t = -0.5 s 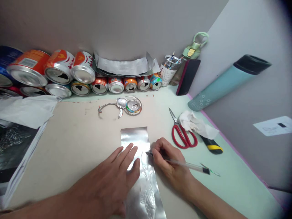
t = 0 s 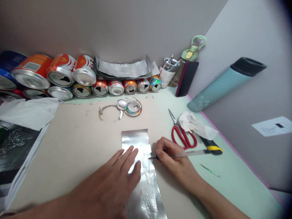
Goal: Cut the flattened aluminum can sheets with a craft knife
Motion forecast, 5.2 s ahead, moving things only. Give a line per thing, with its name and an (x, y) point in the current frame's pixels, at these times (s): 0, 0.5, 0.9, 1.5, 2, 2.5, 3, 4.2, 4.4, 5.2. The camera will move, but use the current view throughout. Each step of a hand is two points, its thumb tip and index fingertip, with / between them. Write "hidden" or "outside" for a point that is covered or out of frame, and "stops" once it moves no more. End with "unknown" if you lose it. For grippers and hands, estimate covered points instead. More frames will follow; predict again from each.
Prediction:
flattened aluminum sheet: (144, 179) (152, 171) (149, 171) (146, 174) (147, 176) (146, 177) (146, 178) (145, 172) (143, 169) (144, 173)
clear ballpoint pen: (179, 155) (181, 147) (181, 149) (179, 157) (177, 158) (177, 160) (177, 162) (176, 154) (176, 147) (178, 160)
left hand: (121, 209)/(138, 165) (132, 200)/(140, 163) (139, 195)/(143, 162) (122, 202)/(145, 166) (119, 205)/(145, 166) (122, 211)/(145, 167) (120, 211)/(145, 166) (121, 186)/(144, 167) (123, 179)/(144, 165) (125, 186)/(145, 168)
right hand: (156, 148)/(163, 157) (160, 139)/(165, 149) (160, 141)/(164, 150) (156, 145)/(160, 153) (154, 146)/(159, 156) (153, 150)/(159, 159) (154, 149)/(160, 158) (155, 148)/(160, 157) (159, 140)/(164, 149) (154, 145)/(160, 155)

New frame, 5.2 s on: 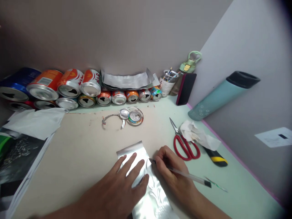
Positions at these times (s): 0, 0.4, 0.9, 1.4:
left hand: (127, 200)/(148, 180) (120, 214)/(146, 178) (124, 212)/(148, 178) (125, 218)/(148, 179)
right hand: (157, 156)/(162, 167) (155, 163)/(162, 173) (155, 158)/(161, 168) (155, 157)/(161, 168)

